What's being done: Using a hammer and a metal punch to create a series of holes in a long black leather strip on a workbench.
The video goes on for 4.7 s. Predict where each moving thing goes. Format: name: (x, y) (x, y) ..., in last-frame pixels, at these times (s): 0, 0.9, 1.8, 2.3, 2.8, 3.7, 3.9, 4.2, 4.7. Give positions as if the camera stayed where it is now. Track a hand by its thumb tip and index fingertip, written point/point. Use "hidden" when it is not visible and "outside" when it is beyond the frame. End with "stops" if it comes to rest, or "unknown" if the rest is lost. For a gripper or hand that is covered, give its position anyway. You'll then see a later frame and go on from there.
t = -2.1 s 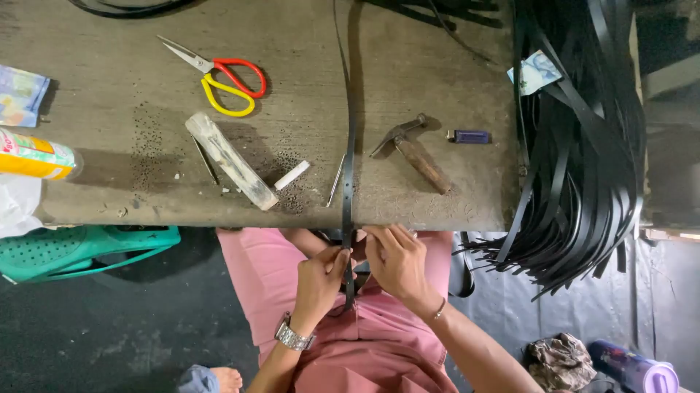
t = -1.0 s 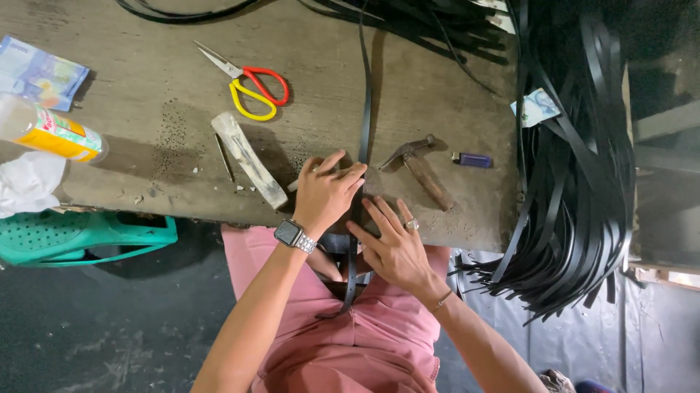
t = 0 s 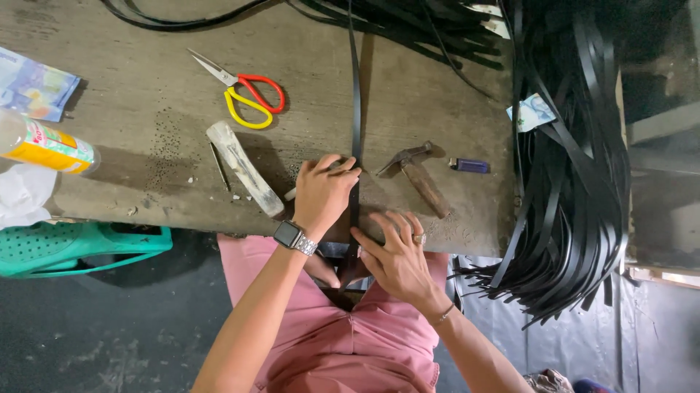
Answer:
long black leather strip: (357, 120) (356, 129) (379, 176) (444, 20) hidden hidden hidden hidden hidden
left hand: (355, 175)/(359, 173) (349, 182)/(358, 177) (355, 120)/(366, 114) outside (345, 91)/(348, 99) (443, 253)/(442, 245) stops
right hand: (363, 251)/(354, 234) (360, 280)/(366, 272) (471, 334)/(465, 322) (604, 196)/(603, 185) (424, 145)/(418, 138) (504, 261)/(519, 253) (501, 258)/(514, 249) (497, 257)/(509, 248) (488, 269)/(498, 260)

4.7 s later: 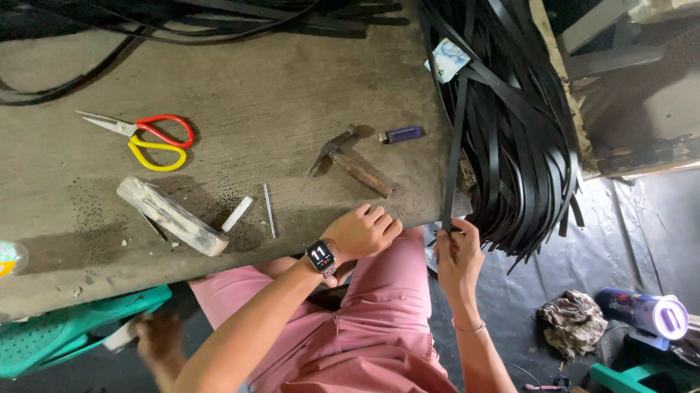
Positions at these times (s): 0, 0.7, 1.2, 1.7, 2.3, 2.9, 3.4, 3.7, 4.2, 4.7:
long black leather strip: (458, 126) (461, 165) (524, 235) (307, 97) (283, 98) (280, 104) (279, 109) (274, 111) (277, 115) (276, 119)
thin silver metal punch: (269, 211) (269, 211) (269, 211) (269, 211) (269, 211) (269, 211) (270, 200) (269, 193) (272, 201) (271, 202)
left hand: (395, 232)/(393, 225) (418, 301)/(409, 308) (329, 280)/(322, 286) (328, 268)/(336, 277) (312, 245)/(311, 240) (334, 255)/(318, 253) (276, 218)/(270, 220) (281, 210)/(279, 204) (277, 206)/(281, 196) (271, 201)/(281, 200)
right hand: (446, 233)/(453, 221) (466, 246)/(435, 233) (628, 217)/(612, 182) outside (310, 232)/(302, 217) (308, 236)/(300, 205) (307, 241)/(299, 197) (305, 244)/(296, 195) (300, 240)/(297, 194) (304, 238)/(296, 196)

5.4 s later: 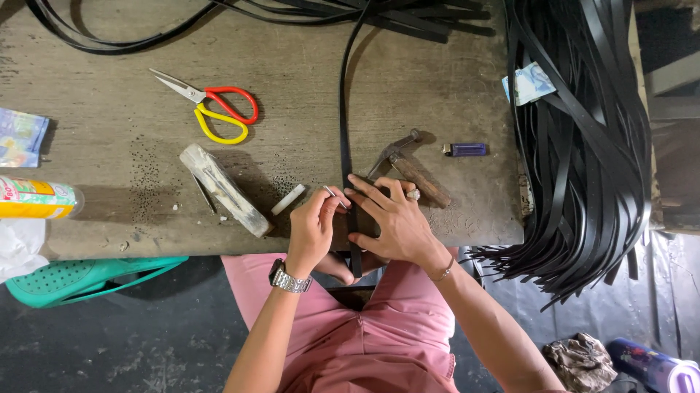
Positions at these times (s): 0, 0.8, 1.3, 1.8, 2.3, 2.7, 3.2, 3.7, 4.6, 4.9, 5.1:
wooden-handled hammer: (411, 171) (418, 171) (393, 225) (422, 197) (414, 168) (414, 168) (414, 168) (414, 168) (419, 192) (394, 208) (421, 216)
thin silver metal punch: (336, 198) (351, 210) (352, 209) (355, 212) (351, 203) (332, 189) (338, 189) (339, 189) (351, 199) stops
left hand: (335, 195)/(343, 200) (354, 208)/(357, 210) (353, 210)/(354, 213) (352, 210)/(358, 212) (354, 204)/(356, 210) (334, 186)/(342, 191) (340, 185)/(347, 192) (340, 186)/(347, 191) (350, 198)/(357, 202) stops
right hand: (347, 236)/(350, 193) (413, 184)/(426, 172) (396, 244)/(407, 230) (413, 214)/(421, 212) (349, 227)/(356, 200) (351, 230)/(361, 204) (351, 230)/(359, 201) (351, 230)/(360, 202) (410, 217)/(426, 218) (400, 229)/(416, 227) (411, 234)/(430, 237)

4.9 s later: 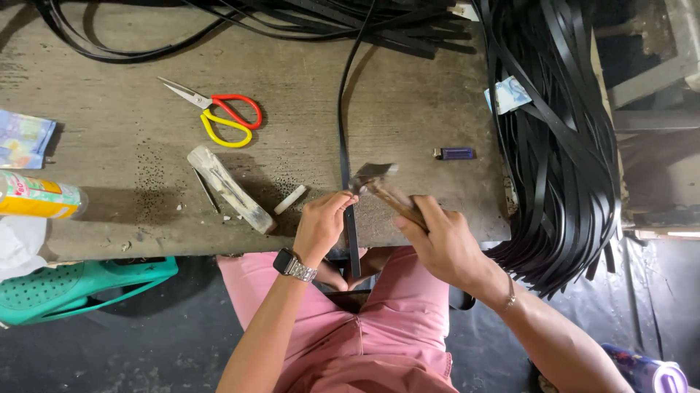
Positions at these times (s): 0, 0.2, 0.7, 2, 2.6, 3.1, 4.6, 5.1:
wooden-handled hammer: (394, 200) (418, 207) (407, 172) stops
thin silver metal punch: (352, 196) (354, 196) (353, 194) (324, 260) (308, 218) (316, 216) (343, 266) (343, 265)
small white wax stick: (290, 199) (290, 199) (290, 199) (290, 199) (290, 199) (288, 216) (320, 269) (322, 269)
left hand: (352, 197)/(355, 203) (352, 197)/(357, 202) (349, 196)/(359, 197) (319, 274)/(318, 271) (283, 280)/(296, 278) (281, 268)/(296, 265) (313, 269)/(326, 261) (317, 265)/(330, 257)
right hand: (400, 221)/(413, 220) (410, 225)/(426, 229) (412, 190)/(417, 174) (320, 261)/(322, 259) (307, 229)/(298, 225) (300, 224)/(300, 230) (353, 276)/(349, 270) (351, 272)/(349, 270)

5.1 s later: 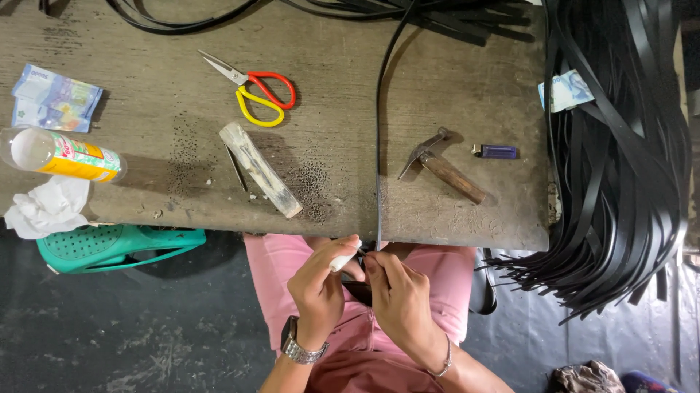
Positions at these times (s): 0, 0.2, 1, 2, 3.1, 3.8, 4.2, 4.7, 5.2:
thin silver metal punch: (364, 255) (364, 253) (366, 254) (363, 253) (372, 248) (375, 239) (338, 229) (349, 208) (339, 208)
small white wax stick: (343, 258) (345, 261) (349, 264) (349, 266) (220, 196) (229, 199) stops
left hand: (339, 253)/(352, 246) (348, 257)/(356, 251) (352, 258)/(361, 258) (348, 259)/(359, 255) (227, 196)/(219, 193) (370, 265)/(379, 263) (339, 227)/(344, 228) (350, 202)/(357, 203) (337, 203)/(345, 202)
right hand: (372, 264)/(370, 261) (371, 261)/(372, 262) (371, 262)/(371, 262) (373, 262)/(369, 262) (378, 250)/(369, 241) (378, 239)/(374, 225) (377, 213)/(386, 201) (394, 211)/(402, 196) (363, 231)/(380, 208)

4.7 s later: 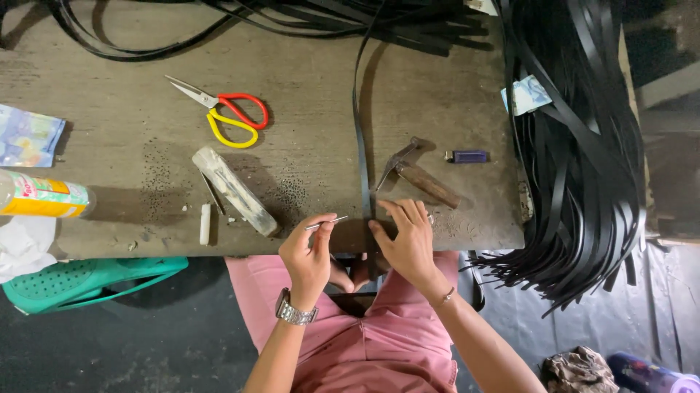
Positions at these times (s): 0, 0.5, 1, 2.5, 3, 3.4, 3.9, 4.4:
long black leather strip: (357, 118) (344, 116) (334, 121) (353, 118) stops
wooden-handled hammer: (417, 177) (417, 177) (417, 177) (417, 177) (417, 177) (417, 177) (417, 177) (416, 195)
thin silver metal punch: (327, 223) (316, 224) (319, 224) (341, 202) (341, 200) (341, 200) (348, 207) (357, 207)
left hand: (327, 217)/(334, 218) (314, 219)/(322, 217) (317, 222)/(325, 220) (345, 199)/(349, 204) (345, 199)/(349, 204) (346, 200)/(350, 204) (353, 206)/(359, 207) (357, 206)/(362, 209)
right hand: (373, 221)/(379, 206) (343, 244)/(359, 220) (357, 240)/(358, 241) (357, 243)/(358, 203) (358, 244)/(357, 202) (358, 242)/(357, 202) (401, 203)/(413, 182) (417, 214)/(428, 203)

